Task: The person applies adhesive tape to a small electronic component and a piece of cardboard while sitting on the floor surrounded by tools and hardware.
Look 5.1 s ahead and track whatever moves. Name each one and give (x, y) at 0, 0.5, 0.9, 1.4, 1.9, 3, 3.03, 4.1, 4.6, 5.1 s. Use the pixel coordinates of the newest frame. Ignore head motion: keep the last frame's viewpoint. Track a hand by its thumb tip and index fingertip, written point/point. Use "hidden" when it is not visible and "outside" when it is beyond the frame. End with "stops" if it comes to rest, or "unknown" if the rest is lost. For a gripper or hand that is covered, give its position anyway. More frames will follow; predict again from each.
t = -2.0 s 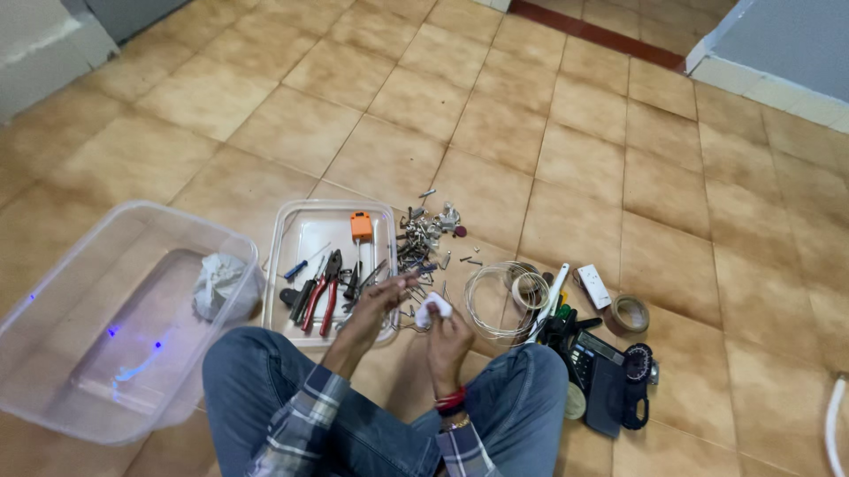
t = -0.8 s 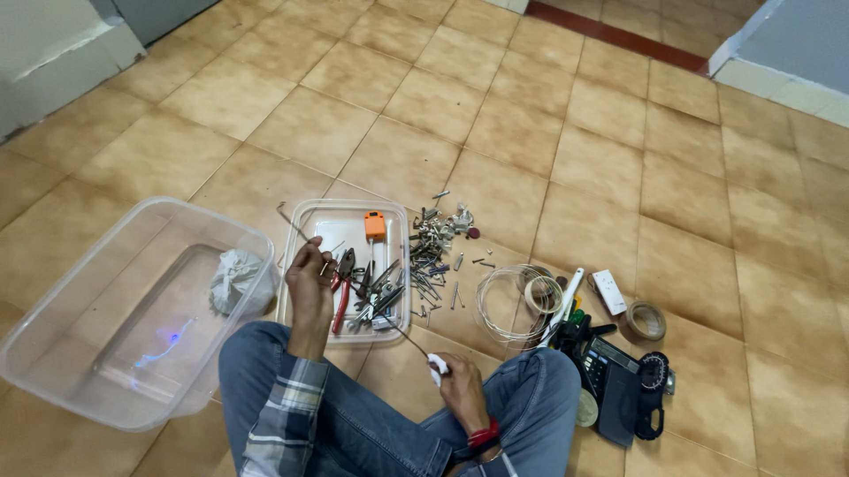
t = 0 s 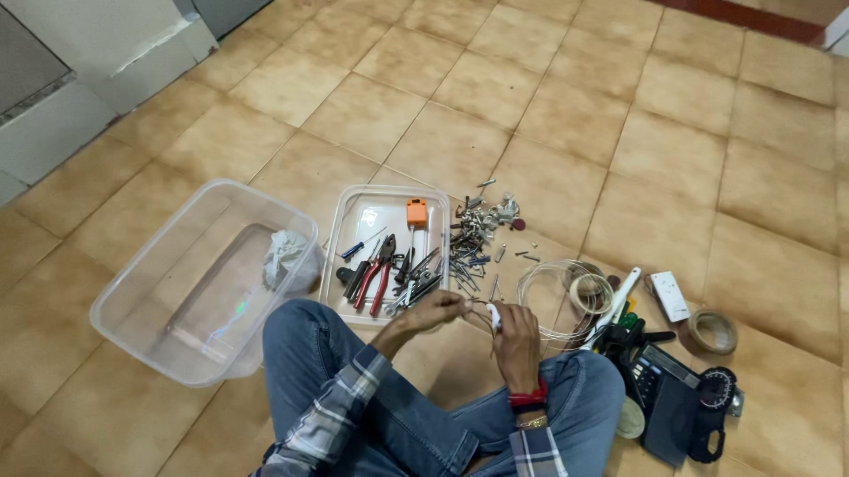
white wiping cloth: (494, 315) (513, 322) (502, 328) (542, 323) (585, 324) (587, 322) (592, 322) (483, 285) (498, 287) (511, 295)
thin black wire: (478, 303) (377, 195) (379, 220) (360, 220) stops
wide cream masking tape roll: (592, 293) (592, 293) (592, 293) (592, 293) (592, 293) (611, 261) (602, 259) (467, 293) stops
coil of white wire: (554, 301) (554, 301) (554, 301) (554, 301) (569, 297) (549, 323) stops
left hand: (473, 307)/(467, 320) (372, 204)/(371, 211) (383, 237)/(359, 216) (519, 288)/(530, 280) (578, 273)/(578, 263) (602, 272)/(597, 254) (595, 274)/(591, 254) (460, 300)/(461, 283) (459, 303)/(460, 284) (453, 296)/(453, 278)
right hand: (502, 324)/(497, 302) (512, 315)/(514, 310) (502, 325)/(503, 316) (554, 319)/(558, 303) (597, 322)/(601, 313) (590, 321)/(602, 313) (589, 320)/(602, 312) (484, 291)/(487, 278) (497, 289)/(499, 279) (506, 288)/(508, 281)

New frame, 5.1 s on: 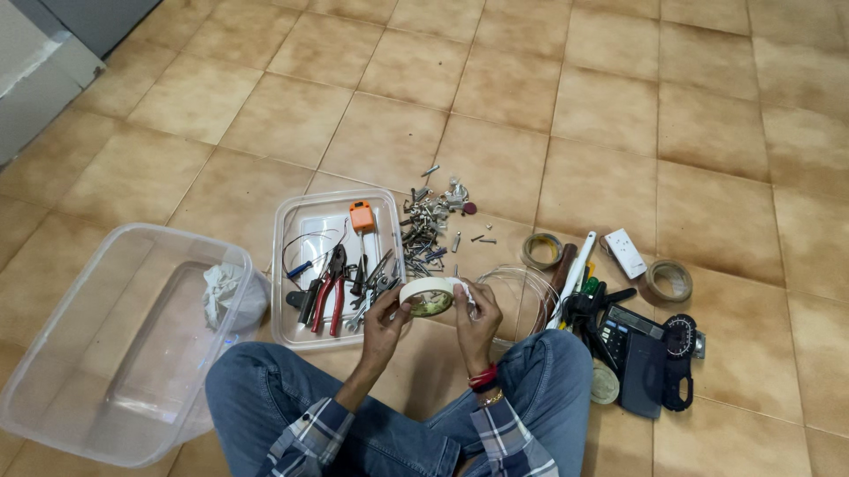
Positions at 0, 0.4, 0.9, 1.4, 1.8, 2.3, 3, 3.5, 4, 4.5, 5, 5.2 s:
white wiping cloth: (466, 293) (455, 288) (450, 289) (455, 289) (460, 288) (462, 285) (456, 290) (456, 289) (456, 294) (445, 287) (450, 284) (449, 298)
left hand: (409, 303)/(407, 285) (425, 315)/(421, 286) (414, 306)/(413, 291) (416, 311)/(415, 298) (421, 317)/(422, 304) (407, 311)/(420, 284) (421, 316)/(421, 296) (419, 317)/(420, 298) (412, 307)/(411, 290) stops

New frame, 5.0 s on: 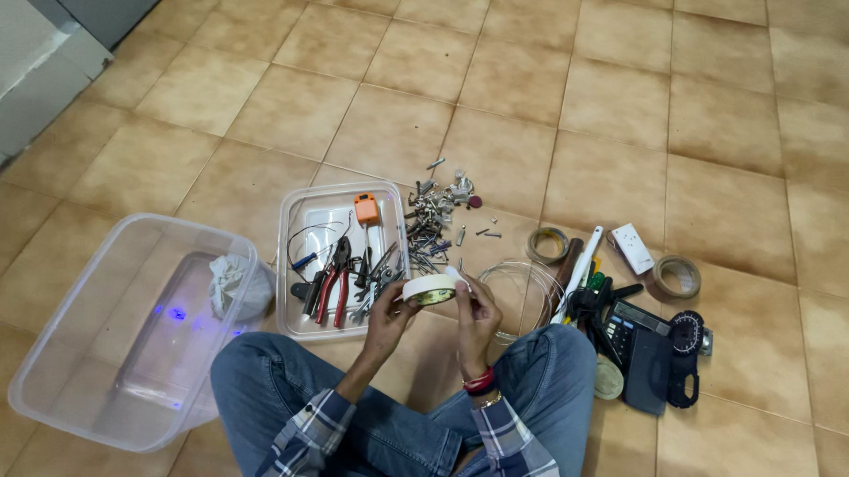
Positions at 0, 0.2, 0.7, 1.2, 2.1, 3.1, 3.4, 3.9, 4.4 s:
white wiping cloth: (455, 277) (454, 290) (446, 302) (452, 277) (448, 301) (437, 281) (420, 288) (427, 297) (446, 300)
left hand: (416, 299)/(414, 284) (419, 300)/(416, 286) (420, 302)/(415, 286) (423, 301)/(419, 282) (432, 312)/(422, 280) (433, 319)/(427, 291) (422, 301)/(419, 278) (410, 293)/(409, 273) (412, 295)/(417, 277)
right hand: (462, 288)/(463, 274) (466, 287)/(461, 275) (465, 289)/(458, 278) (453, 291)/(458, 280) (440, 299)/(440, 294) (443, 290)/(437, 278) (433, 300)/(425, 289) (428, 296)/(428, 284) (436, 299)/(438, 288)

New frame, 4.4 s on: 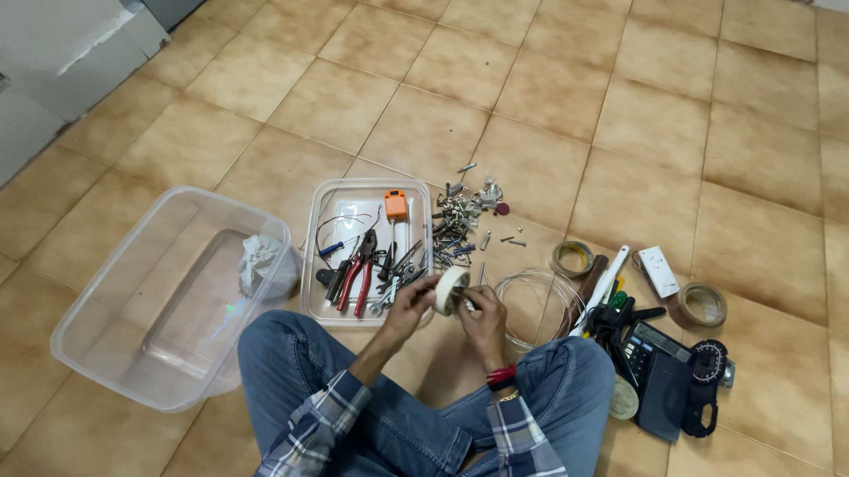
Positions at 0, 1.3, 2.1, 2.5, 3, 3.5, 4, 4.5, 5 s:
white wiping cloth: (468, 302) (556, 288) (579, 286) (468, 283) (475, 287) (468, 287) (473, 292) stops
wide cream masking tape roll: (451, 290) (366, 233) stops
narrow tape roll with blue core: (573, 257) (573, 257) (552, 260) (455, 296) (458, 286) (451, 291) (454, 292) stops
left hand: (436, 294)/(442, 276) (519, 267)/(528, 261) (542, 274)/(550, 265) (445, 304)/(450, 291) (440, 302)/(447, 293) (442, 312)/(452, 290) (444, 302)/(447, 298) (447, 308)/(452, 303) (443, 309)/(454, 301)
right hand: (459, 300)/(462, 290) (567, 291)/(570, 284) (586, 290)/(594, 284) (472, 291)/(471, 281) (479, 287)/(478, 277) (473, 287)/(474, 277) (470, 287)/(472, 278) (479, 283)/(481, 278) (478, 284)/(480, 279)

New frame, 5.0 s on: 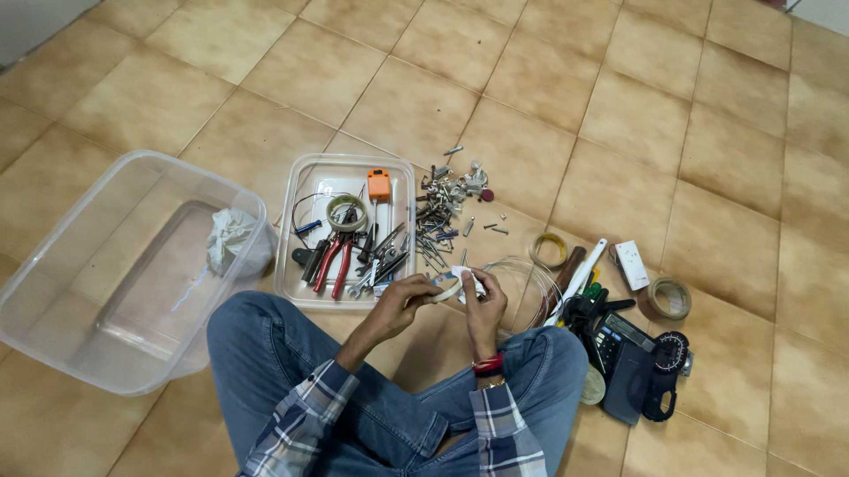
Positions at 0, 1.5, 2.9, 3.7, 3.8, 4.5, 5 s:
white wiping cloth: (466, 282) (463, 284) (450, 282) (445, 281) (445, 281) (452, 281) (455, 281)
narrow tape roll with blue core: (444, 286) (441, 288) (430, 290) (425, 288) (423, 288) (428, 290) (430, 290)
right hand: (466, 275)/(468, 269) (459, 280)/(463, 271) (452, 281)/(453, 272) (445, 280)/(447, 270) (446, 282)/(447, 271) (453, 280)/(455, 270) (455, 280)/(457, 271)

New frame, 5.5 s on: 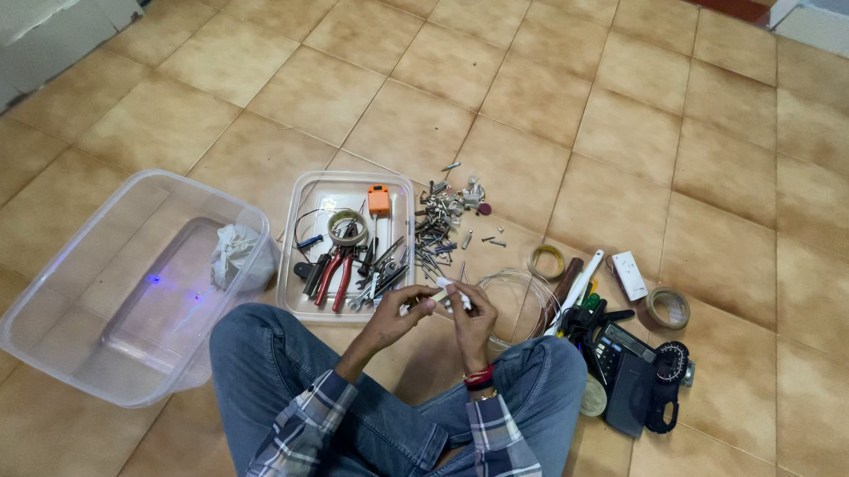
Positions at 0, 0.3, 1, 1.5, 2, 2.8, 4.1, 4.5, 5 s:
white wiping cloth: (451, 291) (442, 293) (461, 290) (449, 297) (445, 291) (449, 309) (448, 307) (454, 298) (444, 299)
narrow tape roll with blue core: (427, 299) (421, 298) (439, 296) (440, 286) (437, 279) (448, 292) (445, 291) (447, 289) (441, 292)
right hand: (452, 288)/(453, 280) (444, 292)/(445, 282) (462, 286)/(461, 277) (460, 287)/(454, 279) (448, 292)/(452, 284) (433, 305)/(438, 294) (441, 299)/(446, 291) (453, 294)/(458, 295) (445, 298)/(450, 294)

